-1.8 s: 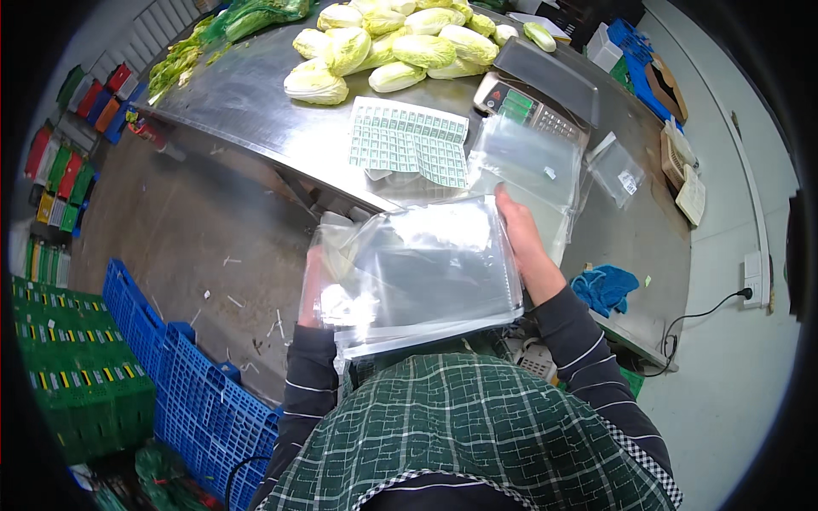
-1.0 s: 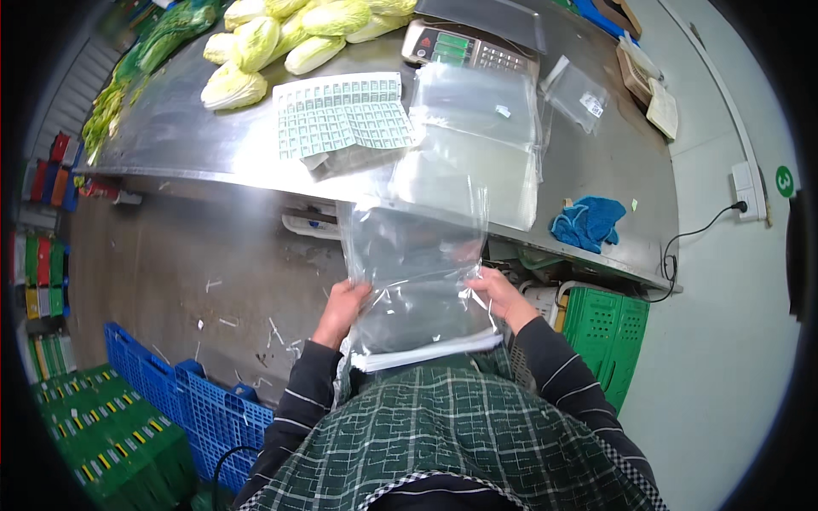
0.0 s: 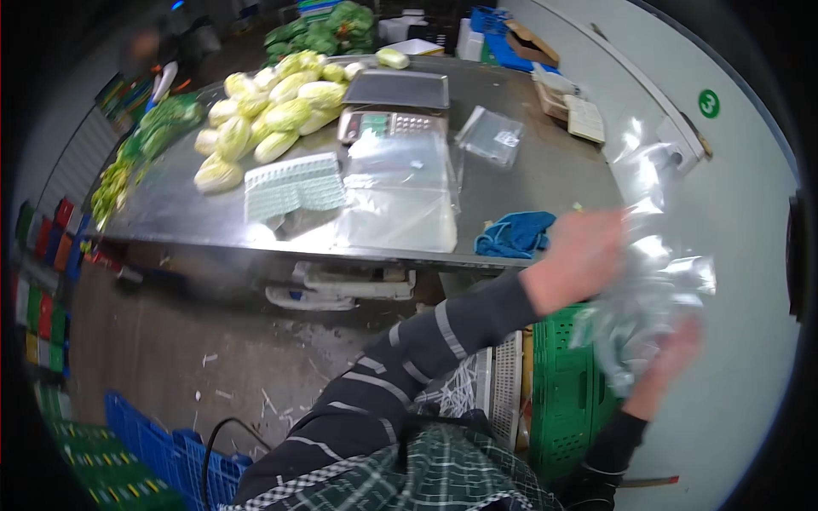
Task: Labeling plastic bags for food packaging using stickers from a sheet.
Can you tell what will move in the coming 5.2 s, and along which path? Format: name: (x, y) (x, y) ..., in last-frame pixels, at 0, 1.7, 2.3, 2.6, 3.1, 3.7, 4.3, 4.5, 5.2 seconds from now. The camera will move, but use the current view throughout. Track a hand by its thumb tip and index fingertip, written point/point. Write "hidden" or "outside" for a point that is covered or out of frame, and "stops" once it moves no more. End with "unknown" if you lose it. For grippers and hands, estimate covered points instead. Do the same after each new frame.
loose bunch of clear plastic bags: (649, 275) (511, 334) (526, 358) (519, 362) (506, 335) (492, 233) (554, 205) (569, 163) (480, 127)
thick stack of clear plastic bags: (399, 215) (399, 215) (399, 215) (399, 215) (399, 215) (399, 215) (399, 215) (408, 232) (406, 203)
left hand: (615, 255)/(620, 236) (510, 315)/(514, 308) (499, 318)/(498, 313) (484, 320)/(489, 319) (440, 302)/(450, 300) (438, 218)/(443, 209) (399, 207)/(394, 189) (370, 220)/(375, 196) (360, 209)/(359, 202)
right hand: (678, 326)/(682, 319) (506, 333)/(515, 324) (594, 310)/(585, 299) (588, 309)/(580, 297) (581, 305)/(554, 281) (573, 230)/(550, 224) (595, 212)/(593, 210) (604, 175)/(603, 176) (520, 122)/(516, 123)

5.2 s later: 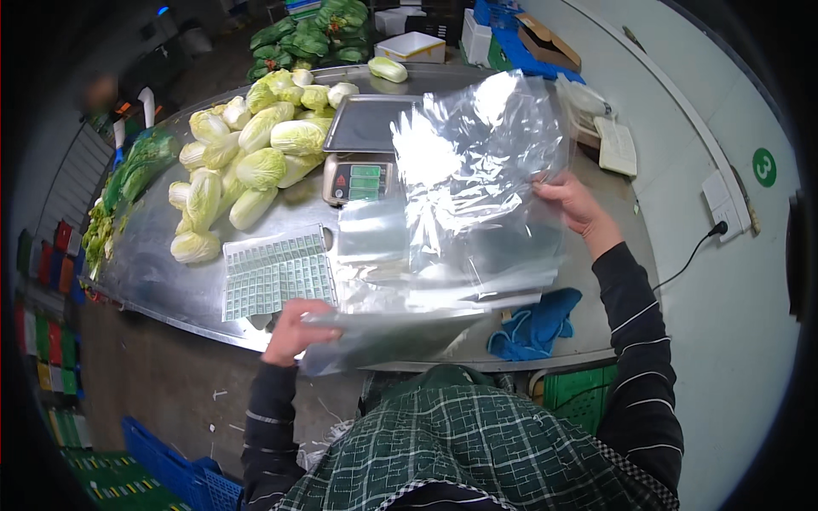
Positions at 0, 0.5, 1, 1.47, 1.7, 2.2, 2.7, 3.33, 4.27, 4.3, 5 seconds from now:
loose bunch of clear plastic bags: (483, 192) (385, 225) (401, 244) (393, 241) hidden hidden hidden (402, 287) (410, 281) (410, 281) hidden
thick stack of clear plastic bags: (390, 339) (408, 337) (407, 323) (397, 323) (395, 318) (390, 316) (399, 313) (644, 234) (660, 306) (653, 307) (423, 333)
left hand: (336, 337)/(334, 326) (331, 307)/(334, 295) (357, 295)/(360, 293) (347, 296)/(352, 294) (350, 298)/(354, 300) (319, 280)/(338, 282) (357, 300)/(357, 292) (423, 326)/(423, 317) (372, 272)/(368, 260) (371, 273)/(368, 259) (347, 295)/(376, 251)
right hand: (537, 187)/(531, 185) (439, 253)/(430, 245) (447, 265)/(440, 272) (435, 261)/(438, 250) (443, 265)/(434, 251) (450, 320)/(428, 322) (411, 291)/(403, 273) (683, 270)/(689, 247) (693, 343)/(694, 316) (688, 340)/(689, 315) (484, 329)/(473, 306)

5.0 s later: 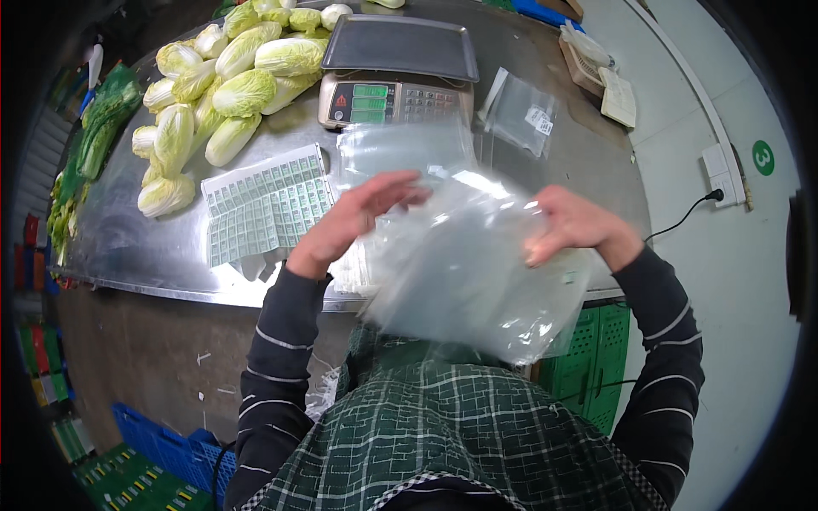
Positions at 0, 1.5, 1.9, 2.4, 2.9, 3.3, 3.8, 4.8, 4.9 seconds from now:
thick stack of clear plastic bags: (476, 268) (415, 225) stops
sheet of green stickers: (266, 207) (266, 207) (266, 207) (271, 214) (275, 210) (335, 276) (356, 266) (346, 299) (346, 296)
left hand: (383, 228)/(406, 177) (364, 260)/(330, 220) (369, 254)/(349, 229) (244, 210)/(224, 186) (214, 216)/(212, 196) (197, 229)/(184, 205) (254, 236)/(255, 220) (261, 230)/(261, 226) (264, 225)/(264, 224)
right hand: (535, 264)/(517, 239) (514, 271)/(528, 241) (451, 273)/(456, 256) (473, 160)/(472, 156) (365, 197)/(355, 137) (406, 210)/(405, 173) (449, 247)/(449, 230) (433, 264)/(430, 256) (428, 262)/(424, 250)

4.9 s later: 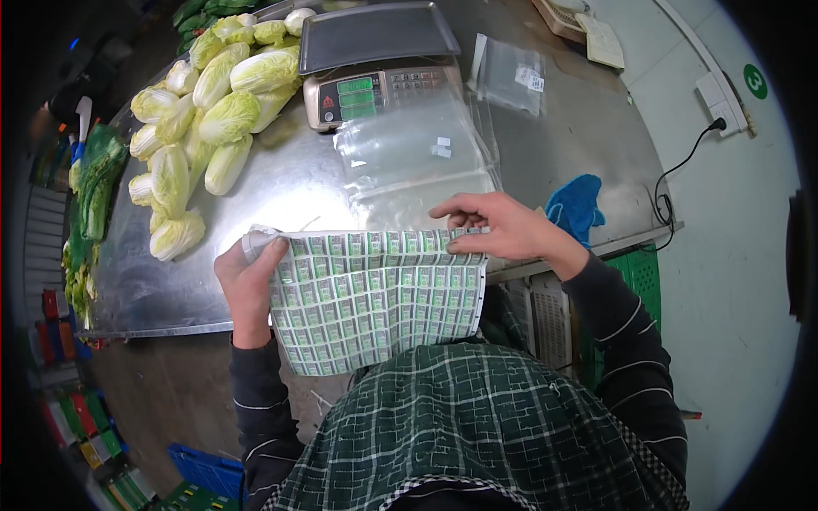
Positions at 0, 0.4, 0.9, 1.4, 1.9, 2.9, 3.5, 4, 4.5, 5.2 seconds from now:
sheet of green stickers: (377, 294) (383, 300) (390, 315) (440, 332) (440, 335) (446, 336) (458, 327) stops
left hand: (280, 241)/(280, 240) (304, 235)/(304, 236) (334, 257)/(334, 255) (419, 289)/(414, 283) (443, 302)/(438, 296) (451, 298)/(440, 297) (461, 289)/(454, 283) (450, 282)/(434, 283) (448, 285)/(442, 281) (446, 285)/(441, 277)
right hand: (452, 243)/(446, 232) (444, 252)/(436, 241) (489, 208)/(487, 209) (457, 254)/(467, 239) (455, 240)/(457, 242) (450, 250)/(451, 241) (454, 239)/(455, 239) (477, 141)/(477, 142) (459, 216)/(467, 190) (452, 255)/(445, 233)

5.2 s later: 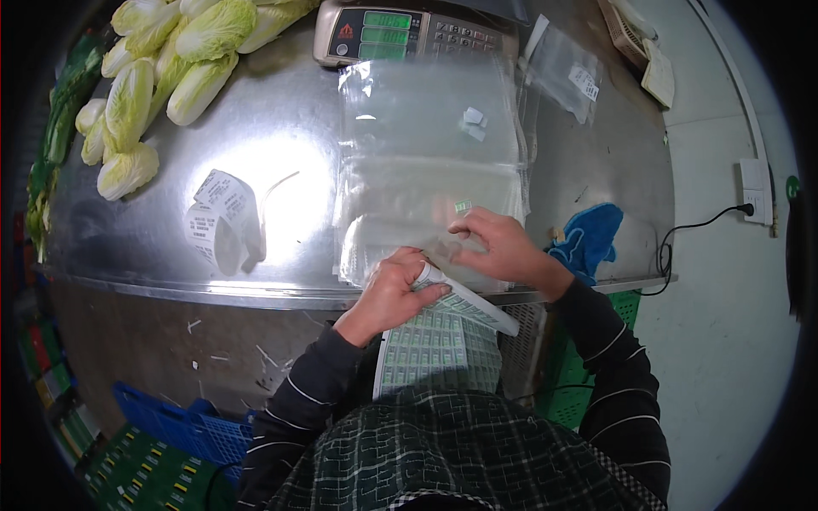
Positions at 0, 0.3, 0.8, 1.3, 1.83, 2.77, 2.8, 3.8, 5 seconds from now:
sheet of green stickers: (441, 341) (438, 341) (442, 343) (445, 343) (455, 346) (446, 344) (447, 343) (461, 315) (435, 328)
left hand: (439, 292)/(435, 281) (445, 295)/(441, 281) (447, 291)/(436, 284) (453, 295)/(453, 287) (446, 289)/(439, 283) (439, 294)/(428, 287) (440, 294)/(428, 287) (407, 251)/(409, 250) (402, 267)/(402, 263)
right hand: (455, 258)/(451, 229) (464, 264)/(466, 238) (474, 239)/(481, 234) (455, 241)/(477, 231) (600, 83)/(603, 79) (473, 201)/(476, 176) (471, 201)/(476, 175) (506, 282)/(506, 254) (495, 224)/(498, 226)

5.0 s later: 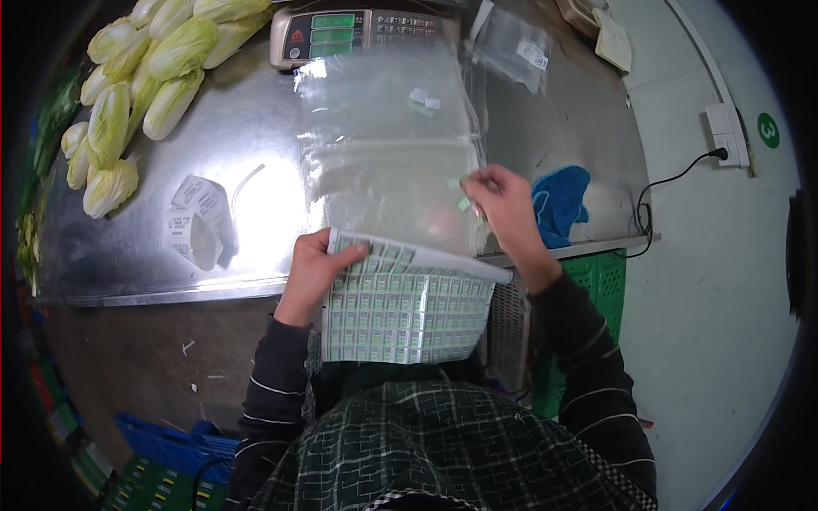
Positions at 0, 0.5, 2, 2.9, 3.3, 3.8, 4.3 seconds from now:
sheet of green stickers: (409, 303) (405, 327) (397, 311) (398, 311) (402, 308) (418, 273) (425, 294)
left hand: (370, 245)/(370, 242) (405, 307)/(408, 287) (397, 265)/(389, 258) (394, 267)/(392, 245) (389, 257)/(388, 251) (361, 227)/(369, 223) (383, 244)/(367, 262)
right hand: (456, 194)/(461, 196) (425, 223)/(434, 220) (437, 185)/(455, 157) (440, 191)/(453, 158) (434, 182)/(437, 183) (458, 240)/(455, 214) (414, 254)/(410, 236)

